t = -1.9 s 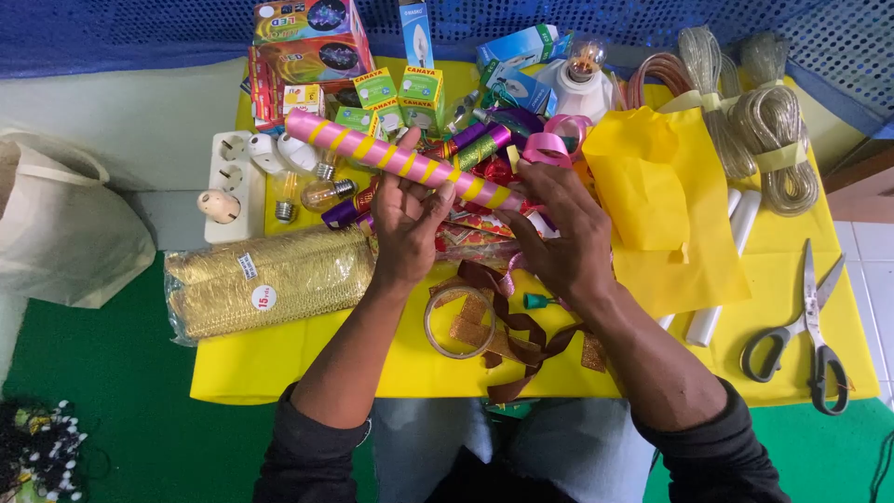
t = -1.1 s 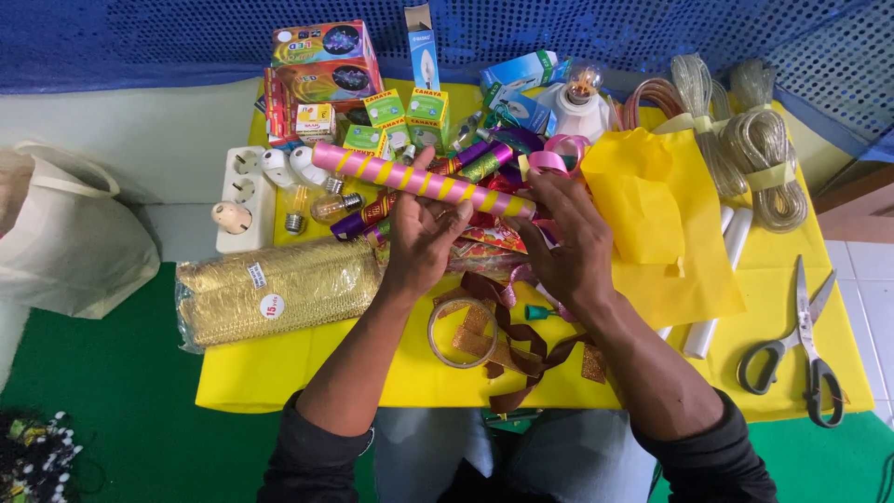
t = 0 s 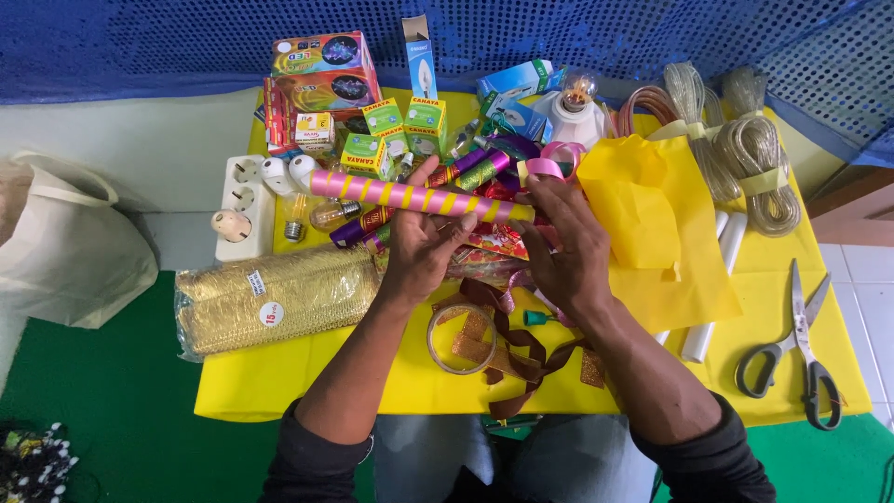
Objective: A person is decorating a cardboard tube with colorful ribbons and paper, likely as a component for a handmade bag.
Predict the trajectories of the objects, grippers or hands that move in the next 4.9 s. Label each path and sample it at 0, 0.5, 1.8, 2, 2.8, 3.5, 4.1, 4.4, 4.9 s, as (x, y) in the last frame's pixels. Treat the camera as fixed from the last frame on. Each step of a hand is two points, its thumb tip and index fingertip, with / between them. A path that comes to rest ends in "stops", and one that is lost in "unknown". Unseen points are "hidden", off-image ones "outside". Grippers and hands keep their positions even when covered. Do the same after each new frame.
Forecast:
pink tube with yellow spiral stripes: (422, 198) (412, 200) (375, 157) (377, 159) (387, 156) (387, 156) (386, 159) (412, 169) (429, 174)
left hand: (472, 222)/(435, 164) (467, 221)/(427, 163) (408, 184)/(389, 162) (410, 185)/(390, 161) (424, 196)/(405, 168) (423, 193)/(399, 165) (402, 185)/(396, 165) (415, 189)/(427, 166) (429, 188)/(447, 191)
right hand: (522, 217)/(528, 179) (522, 215)/(530, 177) (463, 297)/(447, 300) (461, 293)/(447, 294) (455, 299)/(446, 293) (454, 293)/(450, 293) (484, 258)/(479, 248) (543, 207)/(535, 202) (544, 223)/(537, 216)

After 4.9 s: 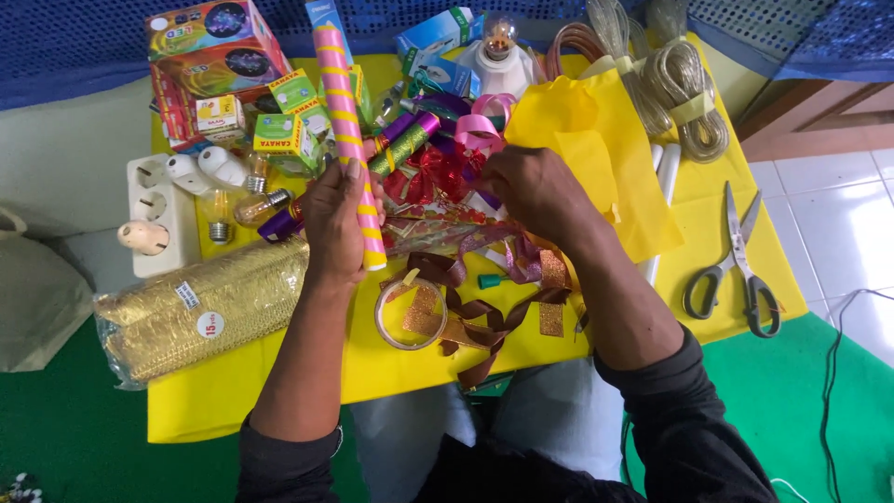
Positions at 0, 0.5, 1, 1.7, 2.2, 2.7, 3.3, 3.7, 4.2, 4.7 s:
pink tube with yellow spiral stripes: (351, 148) (349, 142) (335, 136) (348, 149) (385, 177) (367, 172) (318, 161) (304, 159) (285, 159) (284, 161)
red glitter ribbon piece: (468, 182) (440, 180) (467, 157) (473, 154) (451, 188) (458, 164) (441, 188) (452, 203) stops
left hand: (353, 164)/(375, 165) (361, 172)/(382, 167) (338, 167)/(361, 139) (356, 171)/(373, 148) (443, 211)/(417, 180) (417, 201)/(399, 181) (359, 175)/(348, 163) (343, 170)/(331, 159) (326, 163)/(315, 157) (325, 164)/(313, 156)
right hand: (485, 183)/(477, 177) (469, 172)/(456, 170) (489, 152)/(473, 142) (493, 148)/(482, 131) (457, 189)/(454, 179) (474, 160)/(475, 159) (454, 179)/(444, 167) (514, 153)/(510, 128) (507, 167)/(498, 142) (496, 160)/(484, 141)

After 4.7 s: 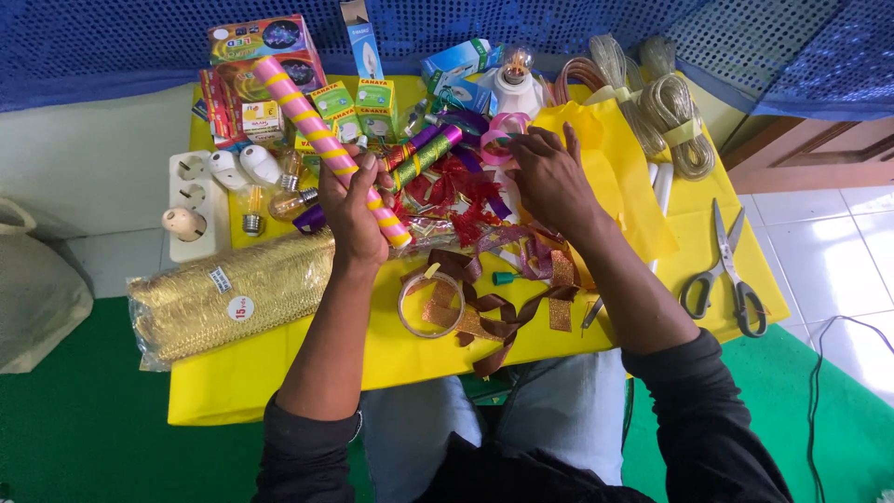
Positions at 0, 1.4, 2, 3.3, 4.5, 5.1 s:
pink tube with yellow spiral stripes: (332, 154) (349, 155) (350, 154) (364, 159) (381, 164) (387, 162)
purple satin ribbon: (464, 122) (464, 122) (464, 122) (469, 122) (497, 101) (441, 134)
yellow paper sheet: (603, 184) (604, 186) (629, 182) (620, 171) stops
left hand: (370, 158)/(357, 152) (388, 163)/(373, 155) (392, 167)/(378, 161) (395, 166)/(387, 160) (399, 170)/(398, 167) (457, 191)/(424, 164)
right hand: (513, 168)/(502, 151) (557, 170)/(563, 132) (631, 133)/(628, 99) (479, 141)/(479, 130) (529, 104)/(520, 77) (479, 169)/(451, 116)

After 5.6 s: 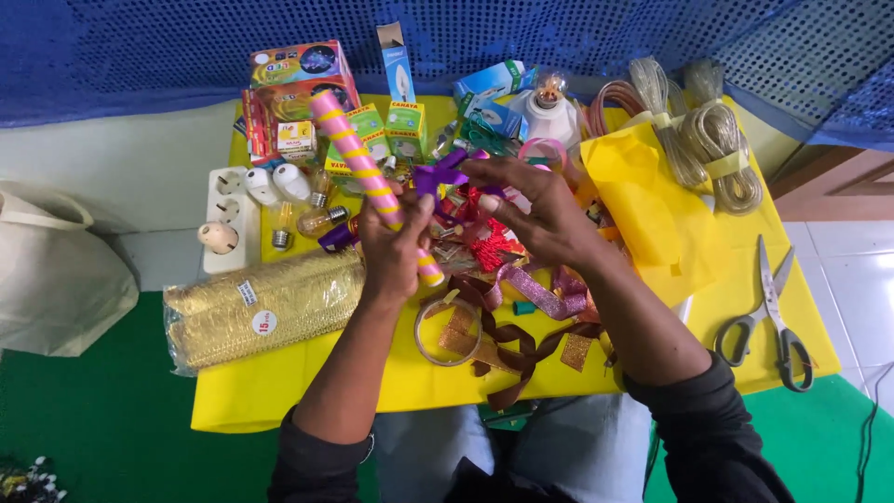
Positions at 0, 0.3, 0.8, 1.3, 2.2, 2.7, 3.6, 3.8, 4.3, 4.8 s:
pink tube with yellow spiral stripes: (377, 189) (344, 179) (387, 200) (408, 204) (395, 201) (388, 201) (394, 203) (395, 201) (404, 202) (410, 201)
left hand: (427, 205)/(409, 196) (407, 197)/(386, 187) (417, 201)/(408, 195) (445, 209)/(430, 204) (449, 213)/(422, 204) (452, 218)/(419, 205) (466, 224)/(429, 211) (467, 227)/(430, 213) (471, 225)/(437, 210) (479, 228)/(446, 210)
right hand: (488, 199)/(462, 167) (498, 182)/(482, 168) (474, 219)/(460, 189) (484, 201)/(482, 193) (484, 200)/(475, 188) (485, 202)/(476, 194) (479, 211)/(481, 195) stops

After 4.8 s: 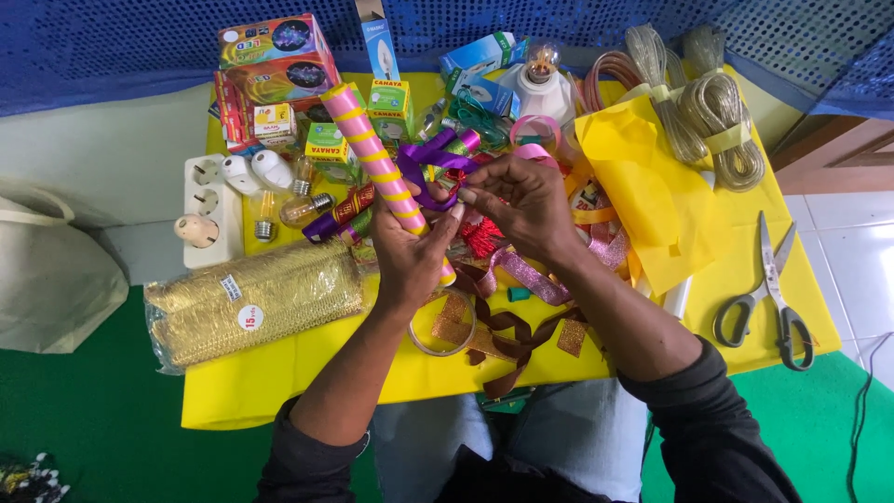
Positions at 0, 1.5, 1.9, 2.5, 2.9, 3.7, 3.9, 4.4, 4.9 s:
pink tube with yellow spiral stripes: (393, 186) (382, 189) (388, 190) (414, 190) (377, 183) (416, 196) (428, 239) (450, 281) (425, 237)
purple satin ribbon: (426, 172) (425, 168) (427, 162) (449, 160) (455, 157) (458, 151) (451, 157) (442, 166) (477, 157)
left hand: (467, 212)/(431, 195) (446, 208)/(416, 196) (448, 206)/(416, 195) (438, 197)/(435, 186) (424, 194)/(392, 165) (440, 207)/(445, 179) (431, 200)/(456, 203) (481, 232)/(474, 216) (423, 189)/(422, 174)
right hand: (466, 194)/(468, 178) (457, 206)/(462, 192) (453, 202)/(456, 194) (491, 162)/(490, 163) (502, 151)/(495, 150) (521, 138)/(514, 141) (510, 146)/(503, 152) (497, 167)/(491, 170) (517, 135)/(517, 139)

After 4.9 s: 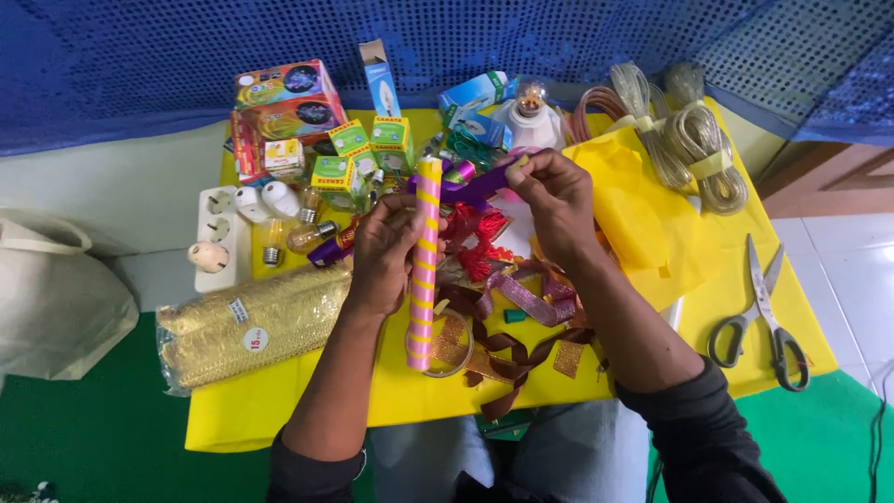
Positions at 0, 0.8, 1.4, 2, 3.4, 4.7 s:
pink tube with yellow spiral stripes: (425, 263) (409, 250) (393, 244) (350, 232) (390, 239) (434, 260)
purple satin ribbon: (472, 189) (465, 192) (445, 196) (389, 182) (443, 210) (476, 225)
left hand: (422, 218)/(422, 204) (410, 221)/(422, 207) (360, 202)/(392, 184) (308, 203)/(332, 171) (365, 210)/(394, 184) (441, 242)/(458, 223)
right hand: (509, 168)/(509, 172) (511, 178)/(511, 177) (501, 204)/(505, 201) (554, 156)/(553, 158) (480, 213)/(472, 211) (468, 219)/(470, 217)

